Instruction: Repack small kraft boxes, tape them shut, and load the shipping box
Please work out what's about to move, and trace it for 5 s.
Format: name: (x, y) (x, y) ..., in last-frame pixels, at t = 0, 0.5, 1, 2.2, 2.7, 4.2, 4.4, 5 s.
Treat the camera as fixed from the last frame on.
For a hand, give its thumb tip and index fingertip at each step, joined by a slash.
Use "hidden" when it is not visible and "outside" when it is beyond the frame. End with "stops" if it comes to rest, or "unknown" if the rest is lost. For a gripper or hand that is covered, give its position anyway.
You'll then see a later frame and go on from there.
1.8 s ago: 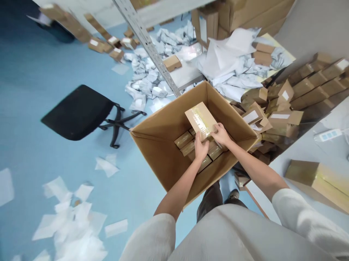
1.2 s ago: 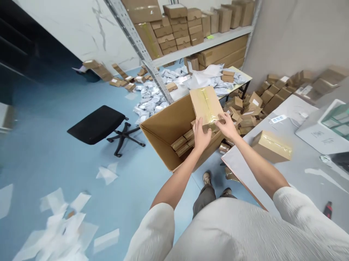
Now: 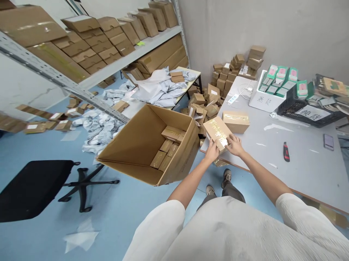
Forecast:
wide taped kraft box: (219, 133) (225, 122) (230, 117) (233, 119) stops
wide taped kraft box with label: hidden hidden hidden (180, 136) (187, 138) (164, 137) (157, 130) (177, 113)
left hand: (220, 148)/(217, 139) (229, 135)/(225, 128) (219, 128)/(215, 123) (175, 146)/(175, 143) (187, 146)/(188, 141) (167, 139)/(164, 138) (162, 132)/(158, 130) (181, 118)/(175, 111)
right hand: (227, 145)/(226, 139) (235, 132)/(233, 126) (224, 125)/(221, 121) (182, 137)/(183, 136) (188, 140)/(189, 138) (168, 134)/(169, 134) (164, 126)/(165, 127) (187, 107)/(186, 108)

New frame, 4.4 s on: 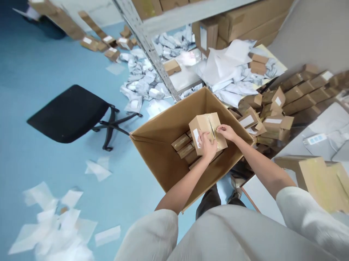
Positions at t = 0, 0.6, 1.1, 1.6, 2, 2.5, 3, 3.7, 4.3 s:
wide taped kraft box with label: (208, 133) (261, 146) (284, 190) (283, 186) (290, 178) (296, 170) (308, 163) (308, 164) (309, 166)
left hand: (214, 141)/(210, 133) (265, 161)/(264, 146) (280, 200)/(281, 186) (275, 201)/(278, 184) (279, 192)/(282, 170) (278, 175)/(291, 160) (289, 163)/(295, 155) (290, 162)/(293, 158) (295, 177)/(299, 167)
right hand: (218, 131)/(217, 132) (282, 148)/(276, 145) (294, 191)/(287, 184) (287, 200)/(285, 187) (291, 193)/(291, 180) (307, 185)/(310, 174) (315, 184)/(317, 176) (308, 183)/(309, 175) (316, 187)/(317, 179)

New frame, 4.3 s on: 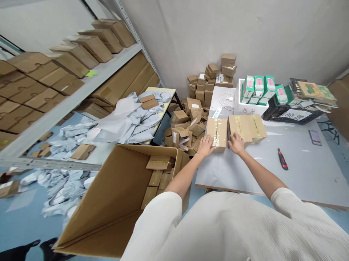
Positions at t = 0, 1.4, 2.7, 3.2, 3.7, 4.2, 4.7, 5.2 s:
narrow taped kraft box with label: (257, 128) (261, 126) (277, 154) (275, 157) (285, 158) (291, 156) (294, 156) (286, 163)
left hand: (215, 147)/(214, 139) (248, 147)/(250, 140) (253, 161)/(251, 156) (256, 167)/(249, 158) (253, 160)/(246, 148) (255, 150)/(249, 139) (255, 152)/(250, 146) (253, 159)/(245, 153)
right hand: (230, 141)/(230, 136) (255, 142)/(256, 136) (261, 168)/(258, 162) (267, 150)/(264, 145) (275, 153)/(273, 148) (276, 151)/(275, 142) (281, 153)/(280, 145) (277, 161)/(274, 155)

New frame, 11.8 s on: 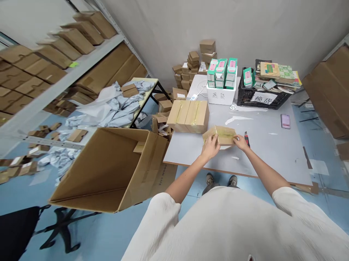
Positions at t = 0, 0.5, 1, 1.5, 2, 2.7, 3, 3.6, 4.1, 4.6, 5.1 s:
narrow taped kraft box with label: (220, 137) (220, 139) (230, 136) (228, 135) (226, 134) (234, 132) stops
red and black utility knife: (246, 138) (246, 138) (246, 138) (246, 138) (249, 136) (257, 122) (241, 119) (231, 122) (229, 122) (230, 123) (236, 123)
left hand: (218, 144)/(218, 135) (209, 146)/(208, 137) (221, 141)/(220, 135) (222, 141)/(221, 133) (220, 139)/(218, 131) (228, 137)/(226, 130) (228, 137)/(229, 132) stops
right hand: (234, 139)/(233, 137) (232, 139)/(232, 138) (244, 139)/(242, 136) (256, 143)/(254, 141) (242, 146)/(245, 143) (256, 131)/(254, 132) (244, 127)/(243, 127) (235, 129)/(234, 128) (234, 128)/(234, 129) (235, 129)/(235, 130) (240, 129)/(239, 131)

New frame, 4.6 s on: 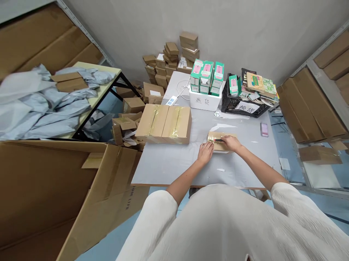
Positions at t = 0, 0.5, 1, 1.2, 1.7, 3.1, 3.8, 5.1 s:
red and black utility knife: (220, 141) (225, 140) (234, 141) (234, 141) (237, 141) (243, 144) (243, 146) (241, 153)
left hand: (213, 149)/(216, 144) (212, 149)/(215, 145) (214, 149)/(215, 145) (221, 150)/(221, 143) (220, 149)/(220, 144) (224, 153)/(225, 145) (222, 154)/(225, 144) (220, 153)/(222, 144)
right hand: (222, 141)/(221, 142) (227, 141)/(226, 142) (236, 142)/(235, 143) (235, 142)/(235, 143) (238, 142)/(237, 143) (243, 145)/(241, 146) (242, 149)/(241, 150) (237, 153)/(237, 156)

